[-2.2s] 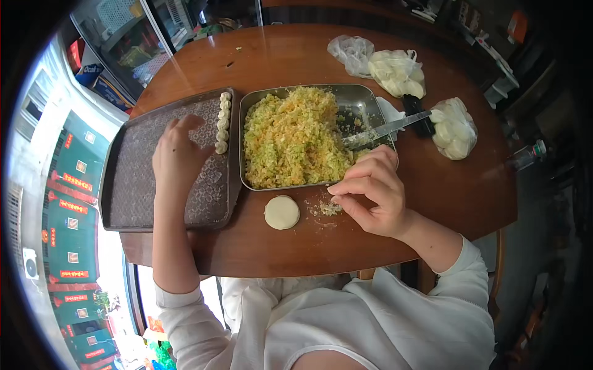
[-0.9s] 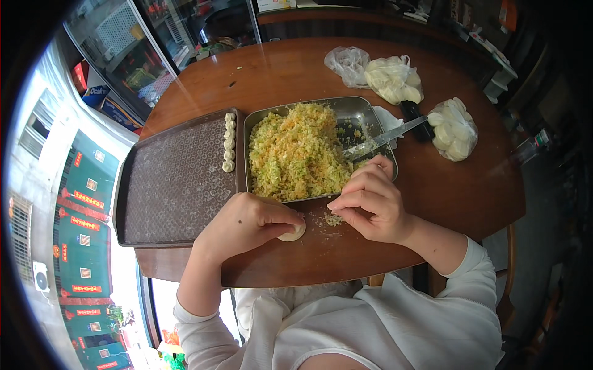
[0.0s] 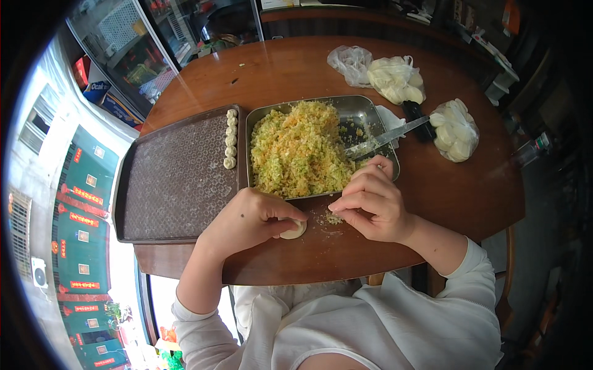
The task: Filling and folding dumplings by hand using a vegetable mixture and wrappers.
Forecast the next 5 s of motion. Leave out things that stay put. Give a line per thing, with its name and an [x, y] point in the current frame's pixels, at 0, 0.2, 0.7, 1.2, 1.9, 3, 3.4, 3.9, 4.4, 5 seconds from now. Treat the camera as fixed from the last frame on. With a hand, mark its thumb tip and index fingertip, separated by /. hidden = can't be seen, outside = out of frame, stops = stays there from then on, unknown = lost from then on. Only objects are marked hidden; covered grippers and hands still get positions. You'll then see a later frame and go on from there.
round dumpling wrapper: [293, 226] [301, 223] [328, 207] [341, 197] [339, 199] [306, 170] [296, 158] [300, 155] [301, 156] [306, 159]
flat metal filling spatula: [387, 136] [387, 136] [387, 136] [387, 136] [387, 136] [387, 136] [387, 133] [411, 128] [409, 131] [406, 134]
left hand: [293, 226]/[302, 216] [305, 224]/[311, 216] [327, 211]/[329, 200] [343, 203]/[340, 190] [335, 197]/[338, 186] [297, 163]/[301, 160] [287, 155]/[287, 146] [291, 160]/[296, 147] [292, 160]/[298, 148] [294, 162]/[302, 152]
right hand: [340, 211]/[339, 210] [334, 220]/[336, 211] [340, 207]/[344, 202] [353, 191]/[357, 188] [353, 188]/[356, 187] [422, 124]/[418, 127] [411, 117]/[397, 120] [429, 117]/[416, 118] [419, 116]/[407, 122] [433, 110]/[418, 117]

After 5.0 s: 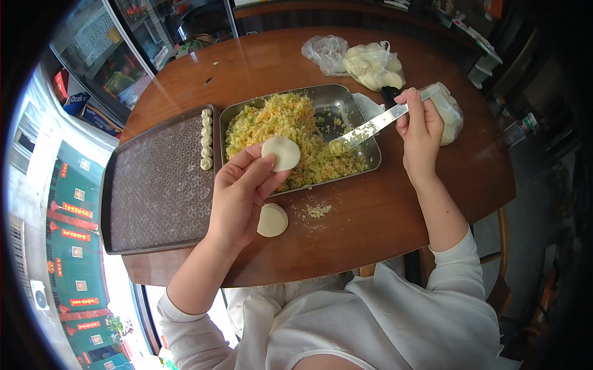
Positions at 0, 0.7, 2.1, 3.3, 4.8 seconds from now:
round dumpling wrapper: [281, 154] [296, 164] [278, 162] [314, 183] [320, 191]
flat metal filling spatula: [385, 119] [373, 141] [341, 197] [359, 121] [359, 121]
left hand: [268, 158]/[276, 147] [281, 168]/[293, 159] [276, 161]/[280, 154] [303, 185]/[315, 175] [309, 188]/[323, 181]
right hand: [412, 93]/[397, 101] [413, 135]/[399, 127] [358, 226]/[361, 231] [410, 111]/[402, 123] [332, 187]/[325, 180]

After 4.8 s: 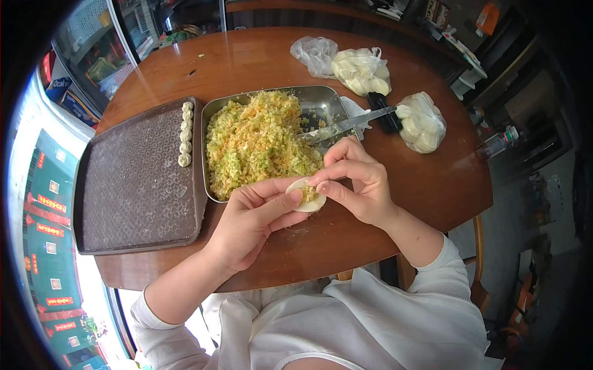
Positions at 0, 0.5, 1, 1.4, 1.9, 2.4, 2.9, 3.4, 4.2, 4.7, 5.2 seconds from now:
round dumpling wrapper: [306, 194] [305, 192] [304, 191] [300, 185] [287, 172] [262, 160] [253, 155] [254, 154] [255, 154] [266, 158] [264, 156]
flat metal filling spatula: [347, 124] [347, 124] [347, 124] [347, 124] [347, 124] [347, 124] [358, 118] [353, 117] [359, 113] [354, 135] [345, 167]
left hand: [296, 191]/[309, 183] [294, 190]/[306, 181] [293, 189]/[304, 178] [286, 184]/[297, 172] [270, 172]/[284, 159] [245, 161]/[256, 150] [234, 160]/[245, 147] [236, 160]/[246, 146] [242, 168]/[248, 147] [258, 170]/[263, 148] [253, 166]/[261, 148]
right hand: [318, 191]/[312, 183] [347, 177]/[316, 175] [344, 183]/[307, 180] [348, 185]/[317, 174] [358, 127]/[349, 137] [368, 109]/[367, 140] [385, 105]/[370, 106] [379, 120]/[365, 111] [393, 110]/[377, 106] [395, 139]/[379, 127] [373, 183]/[368, 175]

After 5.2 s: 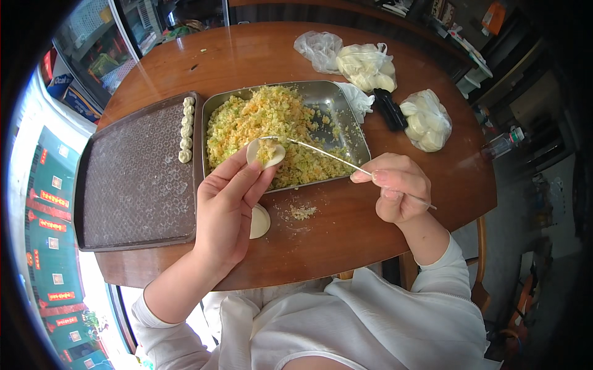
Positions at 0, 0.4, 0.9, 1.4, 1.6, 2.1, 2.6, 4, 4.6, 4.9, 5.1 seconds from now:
round dumpling wrapper: [266, 153] [264, 151] [264, 151] [270, 157] [273, 160] [282, 166] [301, 183] [301, 179] [298, 179] stops
flat metal filling spatula: [350, 166] [346, 169] [335, 187] [376, 112] [360, 118] stops
left hand: [254, 162]/[263, 144] [252, 161]/[261, 143] [251, 161]/[259, 146] [259, 166]/[266, 147] [261, 170]/[270, 148] [266, 165]/[279, 156] [292, 186]/[301, 170] [277, 173]/[297, 165] unknown
right hand: [378, 183]/[373, 174] [369, 189]/[367, 181] [348, 216]/[354, 213] [402, 108]/[390, 103] [385, 105]/[374, 106] [372, 131]/[376, 125] [312, 194]/[310, 185] [330, 163]/[326, 161] [321, 183]/[322, 178] stops

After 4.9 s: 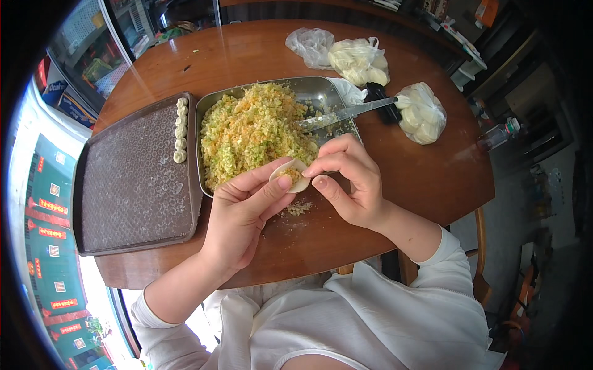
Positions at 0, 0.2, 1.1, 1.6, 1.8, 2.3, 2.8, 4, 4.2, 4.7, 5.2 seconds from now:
round dumpling wrapper: [290, 176] [289, 176] [293, 180] [292, 183] [293, 184] stops
left hand: [282, 179]/[288, 160] [281, 179]/[288, 160] [285, 182]/[290, 168] [287, 184]/[290, 170] [287, 185]/[291, 171] [288, 188]/[293, 173] [290, 188]/[294, 172] [292, 188]/[286, 181] [292, 189]/[287, 180] [289, 185]/[286, 176] [291, 187]/[293, 175]

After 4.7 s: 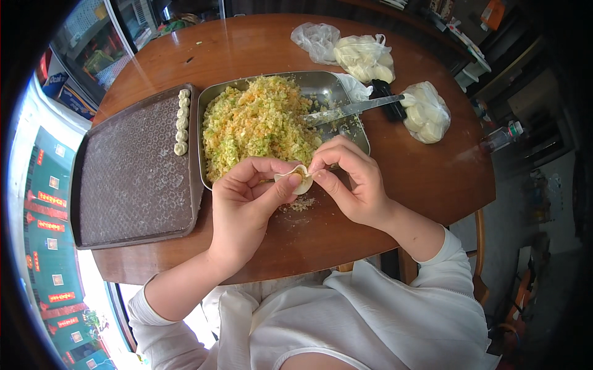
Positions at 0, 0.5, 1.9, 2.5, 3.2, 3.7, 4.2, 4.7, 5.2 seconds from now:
left hand: [294, 180]/[290, 170] [296, 182]/[298, 169] [297, 181]/[293, 172] [296, 181]/[295, 169] [296, 180]/[299, 175] [305, 189]/[297, 165] [297, 185]/[289, 171] stops

